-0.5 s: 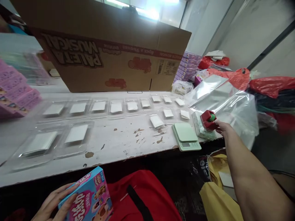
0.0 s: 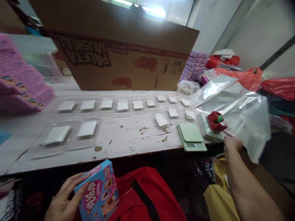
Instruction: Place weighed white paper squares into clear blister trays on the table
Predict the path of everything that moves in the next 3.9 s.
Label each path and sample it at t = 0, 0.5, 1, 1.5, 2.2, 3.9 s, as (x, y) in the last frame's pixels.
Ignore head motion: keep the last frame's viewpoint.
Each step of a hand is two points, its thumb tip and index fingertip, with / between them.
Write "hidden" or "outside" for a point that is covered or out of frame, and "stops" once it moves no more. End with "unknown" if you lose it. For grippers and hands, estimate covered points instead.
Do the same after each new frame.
blue and pink toy carton: (98, 193) (96, 208) (92, 214) (105, 198) hidden (85, 205)
clear blister tray with white paper squares: (161, 120) (161, 120) (161, 120) (161, 120) (161, 120) (86, 216)
left hand: (89, 185)/(92, 175) (93, 189)/(98, 179) (88, 193)/(90, 180) outside/(79, 190) unknown
right hand: (223, 135)/(223, 138) (105, 179)/(105, 177) (101, 187)/(95, 175) (124, 166)/(117, 178) (169, 126)/(169, 127) outside/(86, 209)

